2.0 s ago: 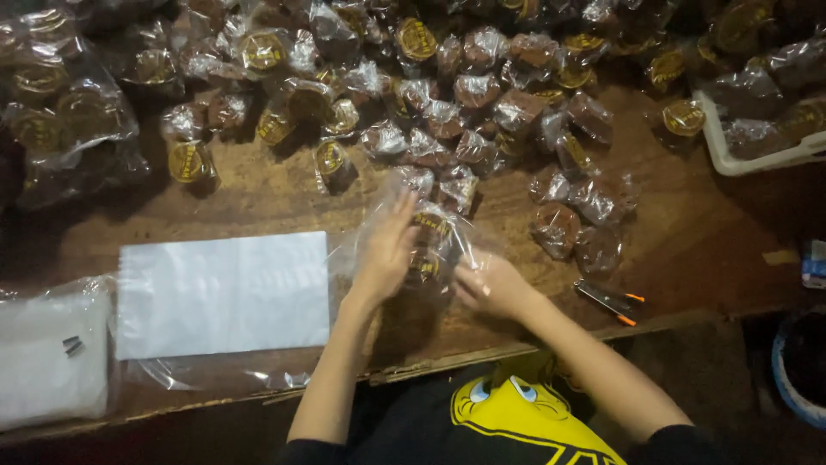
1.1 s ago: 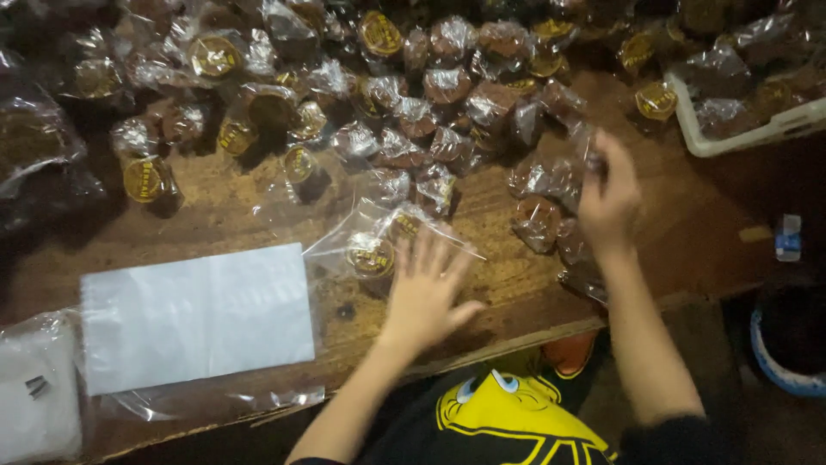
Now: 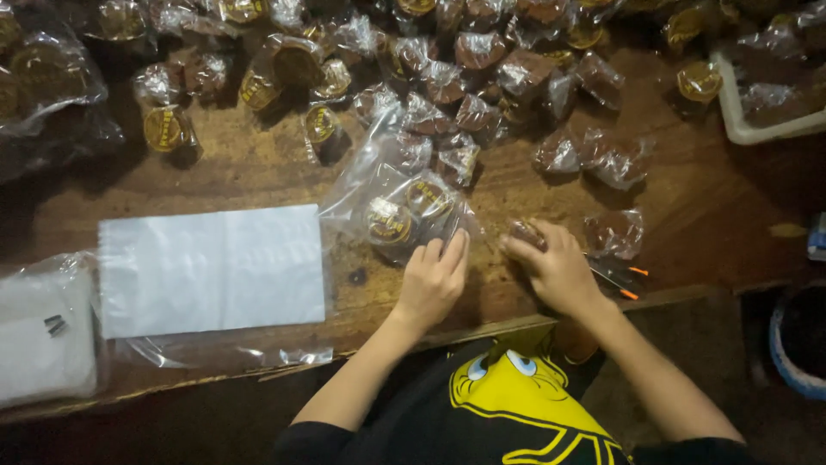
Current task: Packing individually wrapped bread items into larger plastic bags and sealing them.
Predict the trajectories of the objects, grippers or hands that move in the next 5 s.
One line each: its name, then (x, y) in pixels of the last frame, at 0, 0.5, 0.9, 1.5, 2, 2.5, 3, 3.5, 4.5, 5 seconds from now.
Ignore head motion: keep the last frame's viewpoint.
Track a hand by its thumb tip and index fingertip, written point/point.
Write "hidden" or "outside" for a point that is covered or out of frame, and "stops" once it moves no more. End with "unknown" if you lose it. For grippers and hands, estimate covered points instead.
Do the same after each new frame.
large clear plastic bag: (403, 207) (404, 216) (424, 254) (411, 245) (425, 244) (426, 243) (413, 246) (396, 226) (396, 230) (393, 219)
wrapped round bread with yellow label: (390, 222) (390, 222) (347, 226) (355, 227) hidden hidden hidden (331, 205) stops
wrapped round bread with yellow label: (429, 198) (429, 198) (372, 187) (388, 198) (385, 195) (387, 193) (374, 182) (361, 171) stops
wrapped round bread with yellow label: (525, 239) (456, 247) (404, 214) (392, 256) (406, 240) (408, 234) (394, 227) (379, 220) stops
wrapped round bread with yellow label: (619, 164) (619, 164) (619, 164) (619, 164) (619, 164) (619, 164) (619, 164) (704, 140) (527, 214) (446, 247)
left hand: (457, 256)/(465, 241) (466, 274)/(481, 255) (523, 372)/(535, 353) (372, 218)/(337, 194) (393, 228)/(394, 194) (427, 246)/(405, 185) (426, 246)/(410, 180) (462, 305)/(487, 296) (469, 319)/(477, 306) (475, 298)/(470, 262)
right hand: (521, 264)/(504, 241) (462, 261)/(463, 237) (395, 223)/(408, 197) (408, 257)/(393, 229) (418, 228)/(420, 200) (435, 258)/(439, 247) (502, 318)/(482, 296) (696, 142)/(701, 138) (471, 278)/(465, 269) (459, 256)/(474, 229)

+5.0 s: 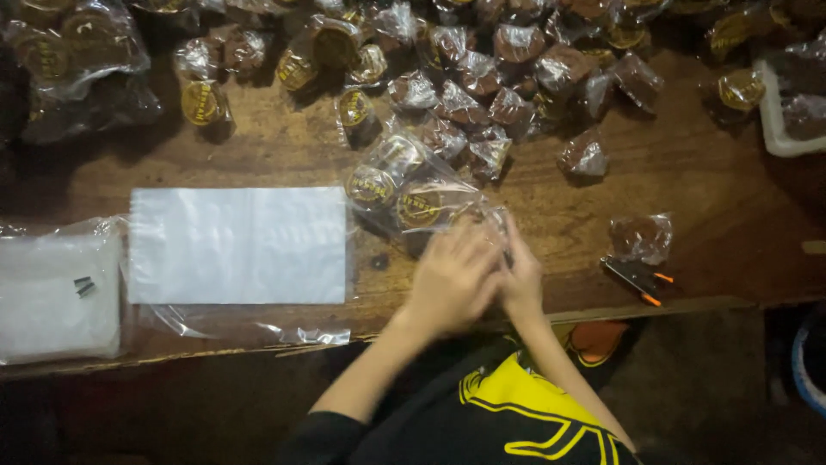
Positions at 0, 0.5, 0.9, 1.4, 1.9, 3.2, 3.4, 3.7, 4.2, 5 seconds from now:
large clear plastic bag: (426, 200) (436, 212) (428, 210) (438, 212) (433, 208) stops
wrapped round bread with yellow label: (478, 232) (475, 227) (454, 197) (453, 206) stops
wrapped round bread with yellow label: (583, 156) (583, 156) (583, 156) (583, 156) (583, 156) (572, 162) (560, 186) (535, 286) (462, 264) hidden
wrapped round brown bread: (740, 90) (740, 90) (740, 90) (740, 90) (707, 38) (681, 97) stops
black and orange stapler: (636, 279) (636, 279) (636, 279) (689, 272) hidden (704, 281) stops
left hand: (506, 283)/(504, 247) (509, 291)/(485, 210) (505, 286)/(476, 206) (496, 287)/(533, 269) (498, 277)/(502, 259) (496, 293)/(513, 265) (492, 291)/(510, 263) (494, 292)/(510, 263) (491, 310)/(492, 289) (488, 307)/(442, 223)
right hand: (488, 243)/(505, 217) (483, 275)/(488, 263) (485, 280)/(487, 274) (755, 117)/(758, 113) (715, 40)/(707, 40) (553, 174)/(581, 148) (554, 211)/(558, 173) (536, 285)/(516, 260) (479, 268)/(493, 222) (436, 277)/(442, 275)

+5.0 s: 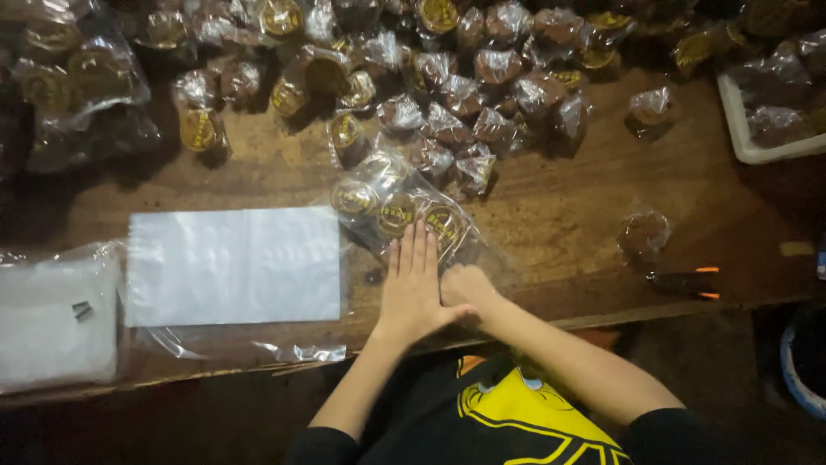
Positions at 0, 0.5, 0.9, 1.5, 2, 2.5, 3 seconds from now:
large clear plastic bag: (419, 226) (417, 217) (417, 212) (418, 234) (447, 225) (489, 274) (501, 265)
left hand: (477, 315)/(431, 234) (484, 316)/(430, 234) (482, 314)/(430, 234) (468, 320)/(434, 265) (454, 261)/(437, 201) (474, 305)/(465, 262) (485, 270)/(475, 267)
right hand: (427, 288)/(433, 286) (432, 277)/(435, 271) (462, 250)/(460, 238) (488, 266)/(469, 246) (447, 274)/(434, 270) (505, 297)/(524, 224) (556, 236)/(567, 233)

